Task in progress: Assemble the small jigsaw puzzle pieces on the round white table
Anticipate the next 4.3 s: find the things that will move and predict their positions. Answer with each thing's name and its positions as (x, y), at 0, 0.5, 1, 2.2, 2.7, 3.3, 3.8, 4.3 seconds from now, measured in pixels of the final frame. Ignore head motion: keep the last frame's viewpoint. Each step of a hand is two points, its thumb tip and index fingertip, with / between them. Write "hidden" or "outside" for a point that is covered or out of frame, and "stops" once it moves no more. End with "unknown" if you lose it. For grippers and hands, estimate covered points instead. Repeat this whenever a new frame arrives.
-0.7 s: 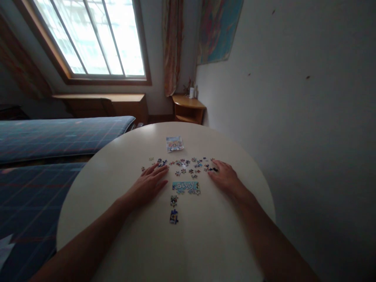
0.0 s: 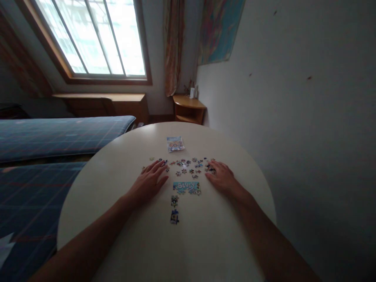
small blue patterned puzzle piece: hidden hidden hidden (163, 167) (163, 167) (169, 173) (175, 179) (174, 187)
left hand: (166, 177)/(168, 167) (161, 170)/(161, 164) (161, 169)/(162, 163) (159, 168)/(161, 164) (157, 169)/(161, 165) (168, 175)/(170, 171) (177, 176)/(173, 174) (171, 189)/(175, 175)

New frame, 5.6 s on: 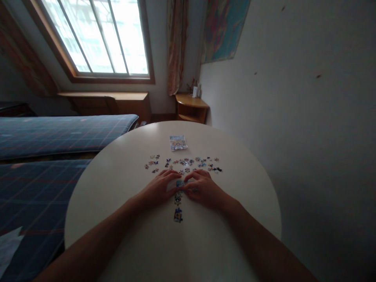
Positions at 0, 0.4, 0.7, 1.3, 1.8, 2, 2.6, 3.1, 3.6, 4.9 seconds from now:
left hand: (179, 188)/(182, 178) (180, 189)/(182, 179) (180, 189)/(182, 182) (177, 187)/(181, 185) (174, 203)/(181, 181) (174, 203)/(181, 181) (175, 203)/(181, 181) (175, 199)/(181, 182) (175, 192)/(181, 180) (171, 187)/(176, 180)
right hand: (186, 192)/(179, 190) (186, 193)/(179, 192) (186, 193)/(180, 192) (183, 197)/(182, 195) (177, 205)/(180, 196) (177, 206)/(180, 198) (178, 205)/(180, 195) (179, 202)/(181, 193) (179, 203)/(180, 196) (208, 172)/(207, 171)

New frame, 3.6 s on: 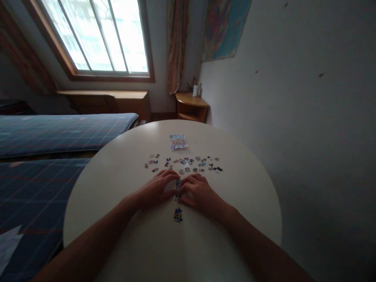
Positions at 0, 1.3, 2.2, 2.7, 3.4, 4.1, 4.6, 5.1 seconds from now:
left hand: (175, 191)/(181, 180) (171, 186)/(176, 179) (144, 167)/(144, 168) (149, 171)/(149, 172) (148, 171)/(146, 171) (146, 164)/(146, 165) (148, 167)/(143, 159) (156, 169)/(153, 160)
right hand: (179, 202)/(180, 196) (208, 172)/(207, 170) (220, 168)/(218, 166) (220, 168)/(217, 166) (220, 168)/(217, 166) (219, 168)/(216, 166) (220, 167)/(217, 165) (202, 173)/(198, 167)

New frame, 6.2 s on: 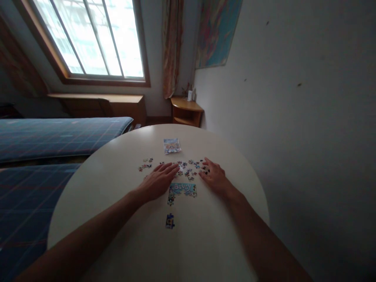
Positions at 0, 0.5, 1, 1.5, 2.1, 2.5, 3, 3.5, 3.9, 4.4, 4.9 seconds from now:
left hand: (170, 176)/(180, 169) (171, 170)/(177, 169) (169, 170)/(175, 168) (173, 168)/(175, 167) (175, 169)/(177, 162) (174, 169)/(177, 163) (167, 173)/(172, 163) (169, 171)/(173, 164) (170, 174)/(173, 167) (172, 178)/(174, 170) (171, 170)/(173, 170)
right hand: (200, 173)/(203, 159) (210, 170)/(211, 157) (211, 166)/(208, 158) (211, 163)/(209, 158) (207, 164)/(206, 159) (205, 165)/(205, 159) (199, 167)/(198, 161) (181, 172)/(179, 169) (176, 170)/(176, 166) (175, 170)/(176, 169) (174, 171)/(175, 169)

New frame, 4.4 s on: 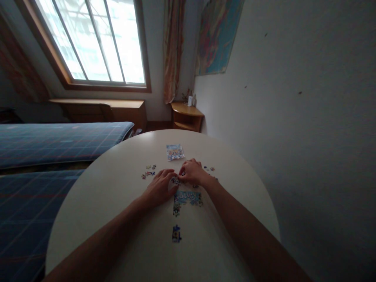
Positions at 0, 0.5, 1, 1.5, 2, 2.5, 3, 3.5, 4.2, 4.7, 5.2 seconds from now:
small yellowish patterned puzzle piece: (177, 180) (178, 179) (191, 194) (194, 205) (194, 207) (194, 208) (195, 208) (192, 206) stops
light blue assembled puzzle section: (188, 197) (188, 197) (188, 197) (188, 197) (188, 197) (188, 197) (188, 197) (196, 197) (195, 197) (187, 195) (187, 195)
left hand: (176, 186)/(178, 177) (174, 177)/(177, 178) (184, 198)/(189, 193) (183, 210)/(194, 206) (185, 218)/(197, 209) (185, 222)/(196, 211) (187, 226)/(196, 210) (189, 217)/(193, 207) (185, 206)/(187, 207) (184, 200)/(187, 196) (173, 186)/(175, 182)
right hand: (178, 178)/(179, 176) (178, 178)/(178, 176) (194, 196)/(192, 196) (198, 209)/(195, 201) (198, 211)/(197, 206) (197, 211)/(198, 208) (200, 212)/(195, 209) (213, 170)/(210, 169) (211, 170)/(207, 168) (195, 178)/(191, 171) (193, 182)/(193, 171)

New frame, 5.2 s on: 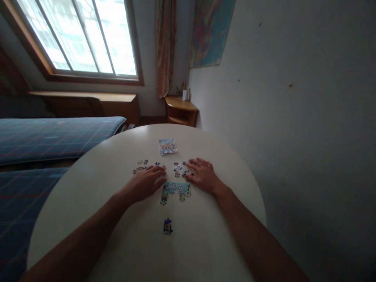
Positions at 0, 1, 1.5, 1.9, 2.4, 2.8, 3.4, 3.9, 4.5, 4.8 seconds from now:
small dark and tan puzzle piece: hidden hidden hidden hidden hidden (142, 178) (149, 178) (150, 179) hidden hidden
left hand: (165, 180)/(167, 176) (168, 177)/(169, 176) (158, 173)/(158, 171) (142, 175)/(141, 173) (140, 178)/(140, 174) (141, 180)/(141, 179) (145, 171)/(141, 162) (148, 173)/(147, 166) (171, 193)/(179, 189) (172, 199)/(178, 196)
right hand: (186, 175)/(186, 164) (192, 171)/(189, 165) (194, 172)/(189, 169) (205, 169)/(203, 164) (206, 167)/(207, 161) (205, 166)/(203, 162) (207, 171)/(206, 162) (196, 175)/(192, 171) (196, 180)/(194, 176) (199, 183)/(196, 179)

